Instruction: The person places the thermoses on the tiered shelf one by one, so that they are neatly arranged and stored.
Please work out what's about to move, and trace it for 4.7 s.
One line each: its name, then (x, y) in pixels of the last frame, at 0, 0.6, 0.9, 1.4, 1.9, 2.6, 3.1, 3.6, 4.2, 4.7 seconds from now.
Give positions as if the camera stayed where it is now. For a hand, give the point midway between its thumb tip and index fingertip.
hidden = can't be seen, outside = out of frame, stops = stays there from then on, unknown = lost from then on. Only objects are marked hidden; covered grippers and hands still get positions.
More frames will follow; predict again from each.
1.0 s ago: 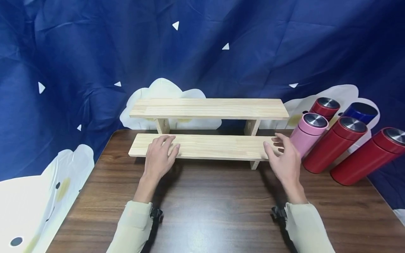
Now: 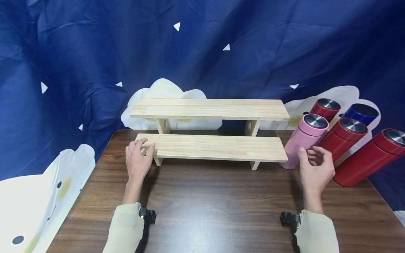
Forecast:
pink thermos: (304, 141) (304, 141) (304, 141) (304, 141) (304, 141) (304, 141) (304, 140) (304, 141) (305, 140) (310, 133)
left hand: (155, 141) (141, 141) (138, 142) (137, 145) (140, 146) stops
right hand: (312, 147) (311, 149) (309, 150) (303, 151) (303, 151) (302, 152) (302, 153) (303, 153) (304, 152) (308, 145)

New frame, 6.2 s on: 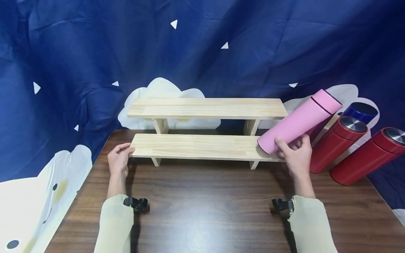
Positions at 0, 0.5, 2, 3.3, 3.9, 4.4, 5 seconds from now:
pink thermos: (299, 122) (288, 119) (258, 101) (235, 79) (222, 78) (214, 75) (208, 74)
right hand: (288, 136) (276, 131) (248, 113) (228, 92) (219, 91) (212, 88) (208, 87)

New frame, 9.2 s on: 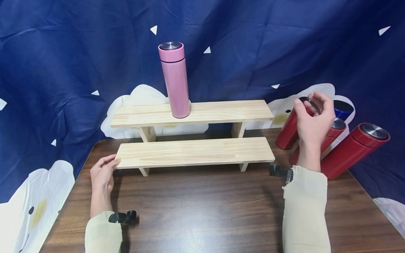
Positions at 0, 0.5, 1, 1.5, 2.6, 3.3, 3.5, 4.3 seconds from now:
red thermos: (329, 138) (329, 138) (329, 138) (329, 138) (329, 138) (329, 138) (329, 138) (315, 139)
right hand: (309, 96) (336, 105) (348, 114) (341, 131) (323, 145) (315, 151) (313, 153) (309, 154)

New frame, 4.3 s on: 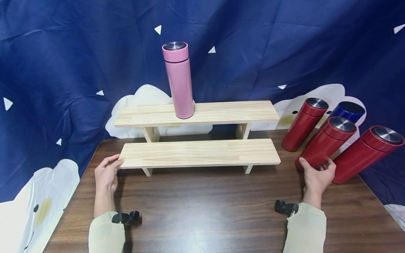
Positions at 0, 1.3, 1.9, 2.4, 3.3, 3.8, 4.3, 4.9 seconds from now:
red thermos: (325, 144) (332, 131) (328, 126) (322, 123) (302, 107) (289, 96) (278, 89) (261, 83)
right hand: (317, 157) (313, 143) (306, 138) (297, 134) (280, 121) (269, 113) (260, 107) (249, 101)

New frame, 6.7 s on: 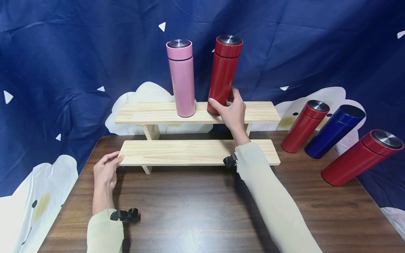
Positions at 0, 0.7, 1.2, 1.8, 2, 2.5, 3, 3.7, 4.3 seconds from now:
right hand: (223, 92) (222, 93) (222, 92) (227, 94) (234, 95) (258, 99) (274, 104) (290, 111) (300, 119)

